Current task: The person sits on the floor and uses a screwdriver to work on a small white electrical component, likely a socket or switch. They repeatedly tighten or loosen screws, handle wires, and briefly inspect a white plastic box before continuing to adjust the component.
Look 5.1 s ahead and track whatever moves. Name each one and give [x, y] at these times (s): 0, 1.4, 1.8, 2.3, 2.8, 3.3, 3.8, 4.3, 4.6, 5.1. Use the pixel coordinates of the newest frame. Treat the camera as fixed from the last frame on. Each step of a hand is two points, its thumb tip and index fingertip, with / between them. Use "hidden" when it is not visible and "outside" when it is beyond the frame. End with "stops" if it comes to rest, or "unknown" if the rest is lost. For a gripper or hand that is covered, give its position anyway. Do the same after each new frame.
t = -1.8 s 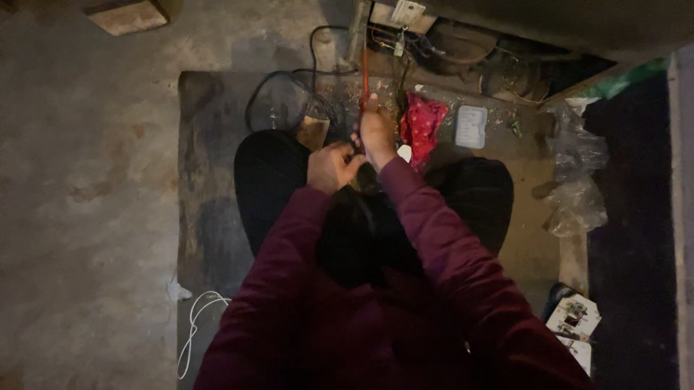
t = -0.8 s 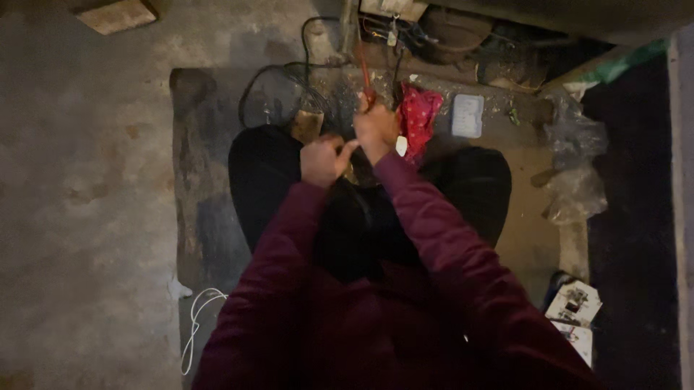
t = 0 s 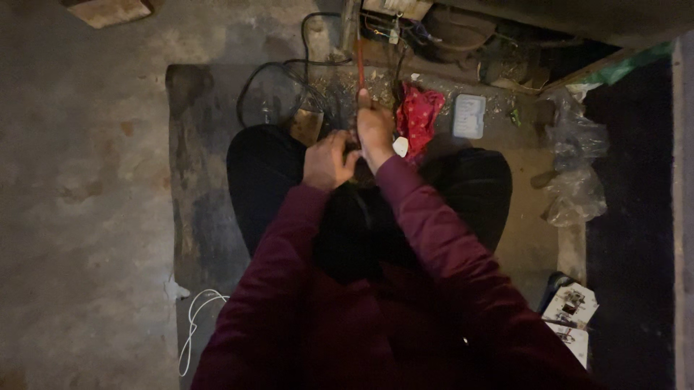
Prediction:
left hand: [358, 154]/[349, 138] [355, 148]/[349, 147] [362, 150]/[354, 145] [357, 155]/[352, 151] [364, 154]/[353, 151] [365, 154]/[350, 151] [364, 159]/[350, 154] stops
right hand: [365, 90]/[355, 115] [356, 88]/[351, 106] [373, 88]/[357, 108] [356, 94]/[358, 119] [371, 90]/[354, 111] [373, 92]/[349, 108] [366, 96]/[356, 124] [378, 96]/[354, 108] [373, 95]/[358, 114] [363, 92]/[354, 113]

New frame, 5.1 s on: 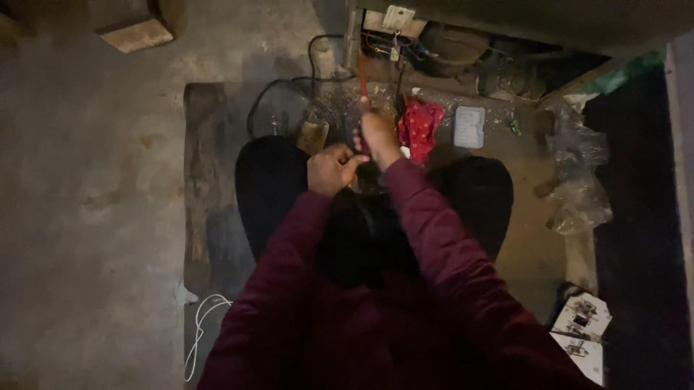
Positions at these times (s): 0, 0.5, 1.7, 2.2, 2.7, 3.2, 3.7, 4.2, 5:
red-handled screwdriver: [363, 95] [361, 100] [363, 96] [362, 100] [361, 95] [374, 99] [377, 96] [368, 109] [376, 95]
right hand: [363, 97]/[355, 118] [374, 97]/[356, 121] [369, 99]/[358, 127] [374, 104]/[351, 109] [360, 103]/[355, 127] [385, 99]/[366, 111] [367, 105]/[385, 121] [365, 119]/[368, 125] [370, 106]/[376, 110]

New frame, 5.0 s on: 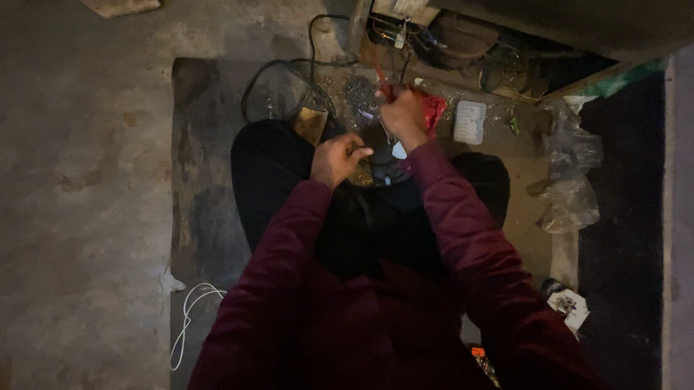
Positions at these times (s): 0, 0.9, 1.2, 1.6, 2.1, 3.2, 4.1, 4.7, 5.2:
red-handled screwdriver: [384, 82] hidden hidden hidden [391, 112] [419, 121] [415, 130] [375, 147] [373, 130]
left hand: [373, 152]/[359, 144] [371, 149]/[359, 143] [369, 150]/[357, 148] [368, 146]/[357, 145] [369, 147]/[359, 142] [369, 161]/[361, 155] [370, 168]/[368, 147] [367, 139]/[369, 147] [374, 151]/[369, 145]
right hand: [378, 93]/[383, 98] [379, 55]/[411, 52] [387, 27]/[409, 27] [390, 40]/[401, 40] [398, 121]/[398, 123] [421, 127]/[419, 128] [408, 143]/[409, 139] [372, 160]/[376, 139] [387, 148]/[401, 138]

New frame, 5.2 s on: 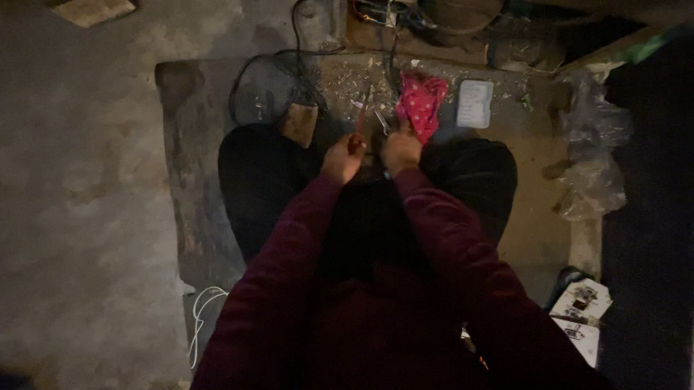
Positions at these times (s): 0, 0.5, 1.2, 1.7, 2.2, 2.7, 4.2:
metal open-end wrench: [382, 121] [378, 123] [404, 103] [403, 89] [410, 112] stops
left hand: [363, 146]/[358, 139] [364, 149]/[356, 135] [357, 145]/[348, 127] [360, 152]/[358, 131] [363, 149]/[352, 126] [358, 158]/[353, 131] [367, 155]/[361, 131]
right hand: [379, 140]/[393, 127] [378, 141]/[385, 134] [396, 119]/[401, 123] [404, 117]/[404, 117] [411, 121]/[404, 124] [409, 132]/[410, 116] [419, 122]/[417, 115]

